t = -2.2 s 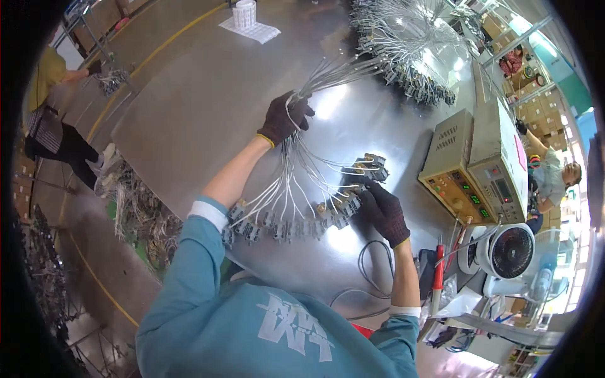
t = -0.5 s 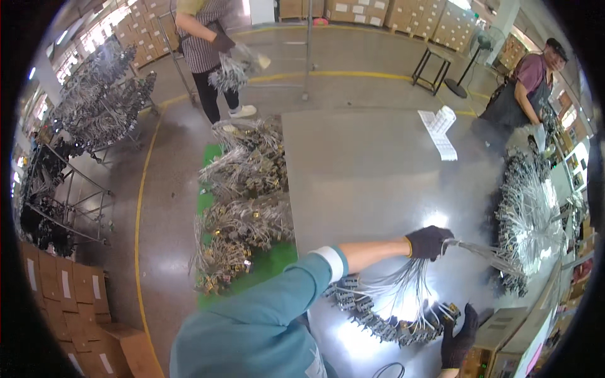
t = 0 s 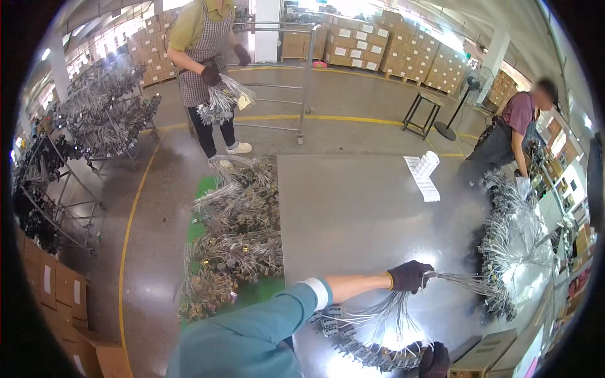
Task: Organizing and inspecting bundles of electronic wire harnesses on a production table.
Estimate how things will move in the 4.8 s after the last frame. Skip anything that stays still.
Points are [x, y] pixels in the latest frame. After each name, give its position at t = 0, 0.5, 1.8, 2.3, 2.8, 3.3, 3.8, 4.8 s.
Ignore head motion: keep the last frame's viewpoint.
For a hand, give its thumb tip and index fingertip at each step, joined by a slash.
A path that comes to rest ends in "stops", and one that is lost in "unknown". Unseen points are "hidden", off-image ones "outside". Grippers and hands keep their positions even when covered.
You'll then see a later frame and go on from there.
bundle of white wire harnesses with gray connectors: [392, 317] [392, 318] [392, 319] [386, 316] [378, 314] [377, 325] [378, 318] [392, 327]
left hand: [424, 284]/[432, 279] [424, 286]/[433, 281] [424, 286]/[436, 280] [422, 279]/[432, 265] [381, 284]/[389, 276] [377, 334]/[402, 328] [381, 330]/[403, 332] [400, 334]/[415, 341]
right hand: [428, 349]/[434, 345] [422, 358]/[429, 347] [430, 350]/[429, 344] [423, 347]/[427, 340] [418, 344]/[423, 338] [419, 341]/[422, 336] [412, 346]/[415, 341] [430, 360]/[426, 353]

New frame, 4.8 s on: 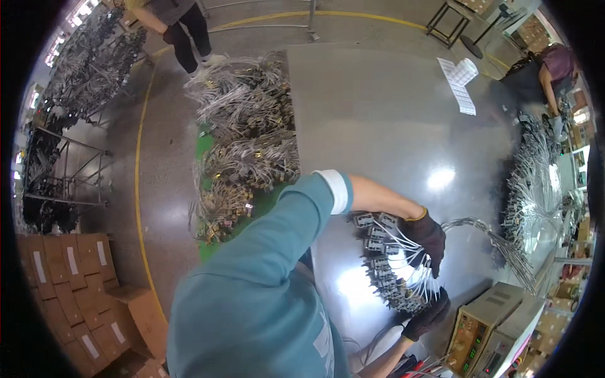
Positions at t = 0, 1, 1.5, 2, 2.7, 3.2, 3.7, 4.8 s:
bundle of white wire harnesses with gray connectors: [414, 253] [401, 250] stops
test probe with black cable: hidden hidden [396, 354] [395, 351] [431, 321] [433, 318] [423, 326] [413, 324]
left hand: [421, 264]/[434, 275] [407, 254]/[427, 268] [406, 248]/[426, 267] [403, 252]/[426, 266] [408, 250]/[429, 269] [407, 254]/[426, 269] [408, 253]/[428, 270] [401, 259]/[429, 271]
right hand: [444, 300]/[441, 290] [410, 344]/[424, 344] [403, 359]/[413, 357] [393, 349]/[405, 351] [429, 319]/[437, 314] [428, 320]/[437, 312] [419, 324]/[428, 318] [409, 322]/[419, 316]

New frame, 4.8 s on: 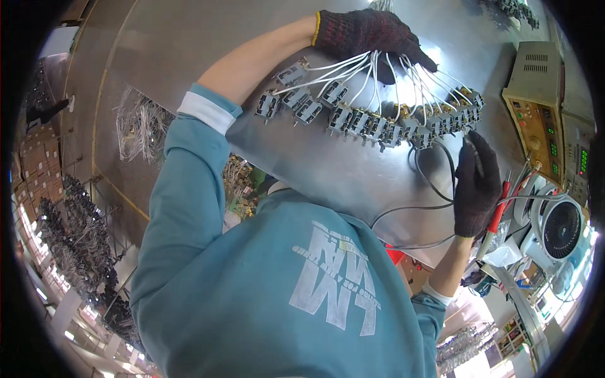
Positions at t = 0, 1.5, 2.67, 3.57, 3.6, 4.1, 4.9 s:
bundle of white wire harnesses with gray connectors: [380, 74] [379, 79] [378, 78] [380, 81] [380, 82] [383, 90] [391, 90]
test probe with black cable: [473, 151] [445, 150] [452, 160] [439, 160] [439, 161] [445, 165] [457, 166]
left hand: [389, 80]/[436, 70] [387, 84]/[428, 60] [391, 55]/[430, 54] [387, 59]/[426, 48] [386, 59]/[426, 48] [388, 64]/[424, 51] [395, 62]/[435, 52]
right hand: [466, 150]/[473, 134] [442, 152]/[448, 134] [443, 165]/[453, 148] [437, 160]/[442, 140] [437, 160]/[441, 140] [444, 165]/[447, 144] [457, 167]/[459, 147]

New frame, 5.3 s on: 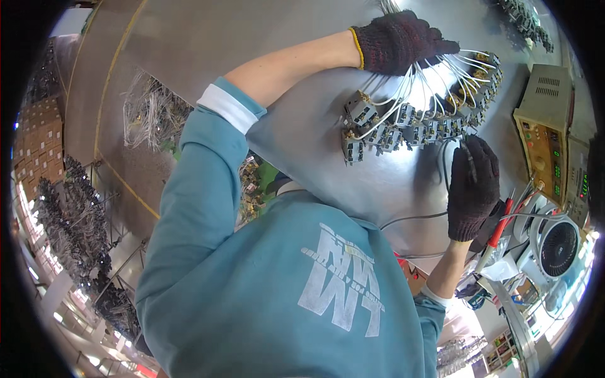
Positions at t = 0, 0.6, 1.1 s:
test probe with black cable: [467, 156] [470, 155] [476, 143]
right hand: [462, 156]/[469, 139] [466, 153]/[471, 138] [470, 147]/[476, 131]

